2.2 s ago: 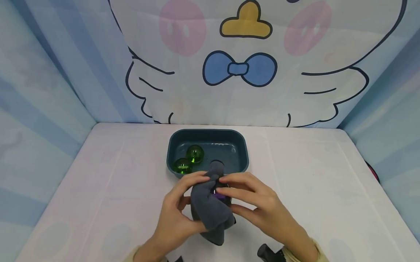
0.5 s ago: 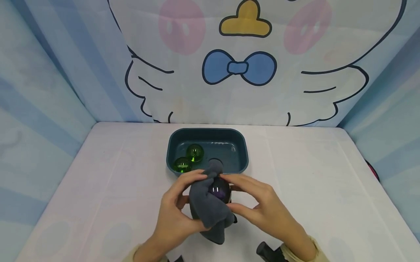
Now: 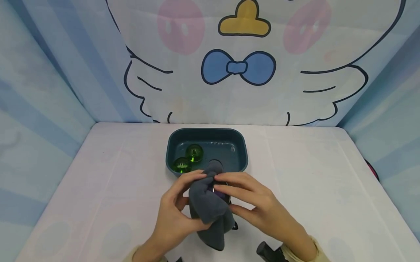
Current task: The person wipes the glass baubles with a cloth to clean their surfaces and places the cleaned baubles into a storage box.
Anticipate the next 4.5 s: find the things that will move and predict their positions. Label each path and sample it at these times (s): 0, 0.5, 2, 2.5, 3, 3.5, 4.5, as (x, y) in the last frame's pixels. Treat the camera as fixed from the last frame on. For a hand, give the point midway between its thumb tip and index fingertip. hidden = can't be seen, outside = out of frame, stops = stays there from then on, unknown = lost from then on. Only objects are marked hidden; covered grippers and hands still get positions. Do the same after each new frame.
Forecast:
right hand: (222, 197) (224, 189) (224, 197) (224, 188) (224, 192) stops

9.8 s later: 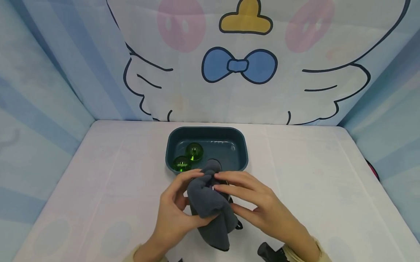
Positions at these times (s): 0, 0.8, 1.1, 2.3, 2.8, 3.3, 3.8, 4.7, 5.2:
right hand: (222, 196) (226, 190) (223, 194) (224, 194) (224, 186) (222, 198) (224, 188) (225, 188) (224, 193)

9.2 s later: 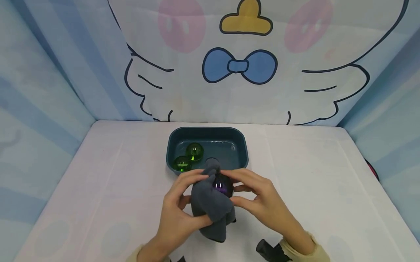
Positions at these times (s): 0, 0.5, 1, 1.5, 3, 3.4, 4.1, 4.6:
dark gray cloth: (211, 205) (210, 205) (210, 205) (210, 204) (199, 190) (193, 194) (189, 204) (187, 211)
purple glass bauble: (222, 186) (221, 187) (224, 189) (225, 188) (227, 161) (223, 160) (221, 161) (220, 162)
left hand: (214, 192) (212, 192) (214, 194) (214, 195) (196, 187) (188, 193) (178, 203) (181, 207)
right hand: (225, 186) (226, 188) (226, 187) (226, 185) (227, 161) (223, 158) (218, 159) (217, 160)

